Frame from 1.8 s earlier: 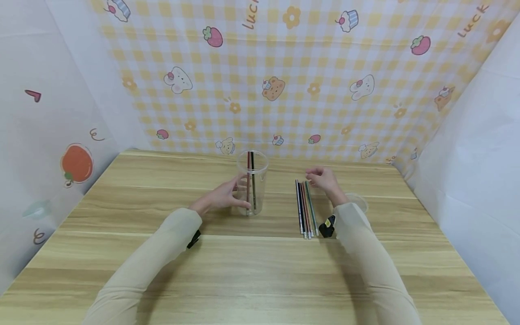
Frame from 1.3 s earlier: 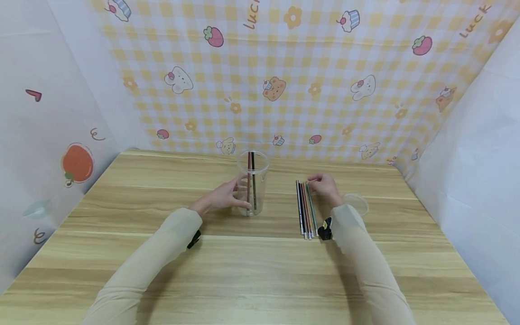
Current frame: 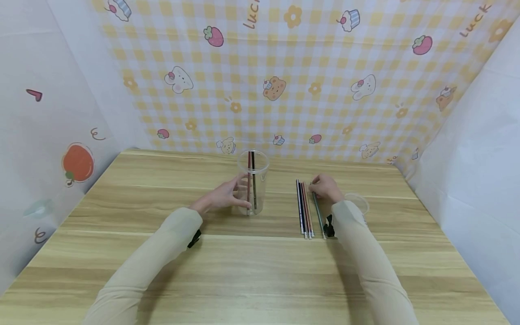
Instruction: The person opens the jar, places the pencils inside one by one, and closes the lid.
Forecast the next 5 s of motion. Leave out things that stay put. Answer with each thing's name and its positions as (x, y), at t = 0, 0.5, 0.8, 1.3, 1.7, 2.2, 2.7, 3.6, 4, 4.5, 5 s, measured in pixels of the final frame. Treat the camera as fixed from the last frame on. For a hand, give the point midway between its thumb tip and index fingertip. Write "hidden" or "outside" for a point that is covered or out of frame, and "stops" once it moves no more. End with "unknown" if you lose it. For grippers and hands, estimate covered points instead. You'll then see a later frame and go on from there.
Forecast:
teal pencil: (318, 211) (322, 206) (321, 197) (316, 192) (313, 187) (309, 178) (309, 165) (311, 134) (311, 125) (309, 118) (288, 130)
right hand: (310, 185) (314, 178) (316, 169) (314, 162) (312, 156) (308, 146) (310, 132) (326, 104) (332, 95) (334, 89) (308, 101)

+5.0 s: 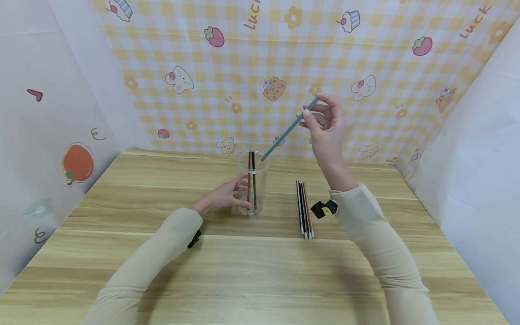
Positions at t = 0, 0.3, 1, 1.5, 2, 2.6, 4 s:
teal pencil: (288, 130) (279, 139) (262, 170) (259, 179) stops
right hand: (309, 102) (293, 111) (261, 136) (253, 148) (251, 153) (253, 152) (299, 175)

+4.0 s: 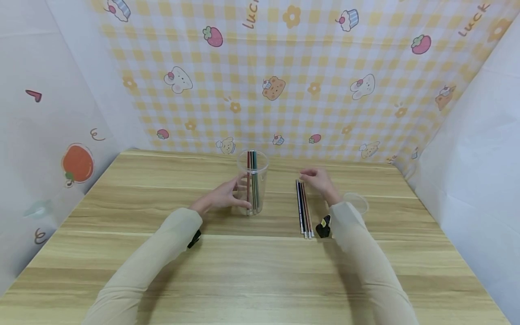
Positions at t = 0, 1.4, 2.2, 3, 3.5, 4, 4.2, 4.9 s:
yellow pencil: (309, 209) (309, 210) (313, 209) (312, 192) (304, 184) (303, 170) (303, 165) (300, 140)
right hand: (299, 175) (303, 184) (309, 180) (315, 163) (312, 154) (314, 140) (318, 134) (328, 114)

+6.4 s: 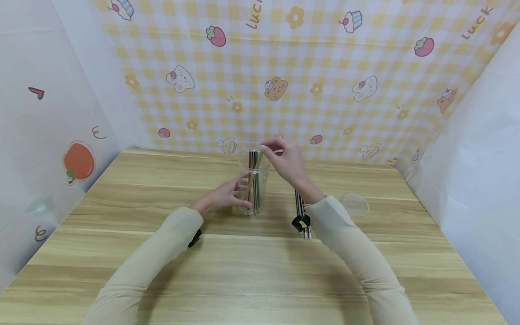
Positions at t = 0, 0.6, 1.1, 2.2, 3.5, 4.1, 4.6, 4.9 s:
red pencil: (305, 209) (305, 209) (305, 209) (305, 209) (309, 212) (310, 215) (316, 215) (317, 213)
right hand: (258, 146) (254, 155) (264, 149) (300, 179) (302, 188) (306, 191) (306, 193) (305, 189)

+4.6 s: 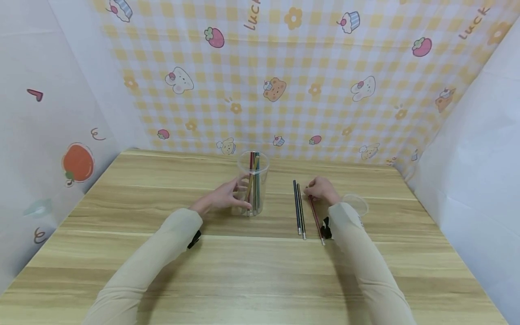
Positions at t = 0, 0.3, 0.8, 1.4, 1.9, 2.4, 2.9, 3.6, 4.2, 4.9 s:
red pencil: (315, 216) (316, 213) (310, 201) (313, 160) (300, 143) (267, 157) (254, 182) stops
right hand: (305, 194) (305, 189) (308, 172) (327, 134) (328, 121) (286, 136) (262, 159) (269, 158) (293, 162) (299, 182)

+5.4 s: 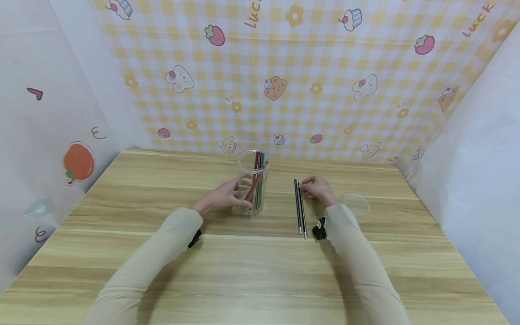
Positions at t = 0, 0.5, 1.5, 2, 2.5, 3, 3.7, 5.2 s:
black pencil: (302, 210) (303, 211) (308, 214) (310, 211) (310, 209) (309, 206) (305, 199) (293, 177)
right hand: (299, 186) (298, 187) (300, 187) (304, 181) (306, 180) (308, 176) (305, 168) (302, 143)

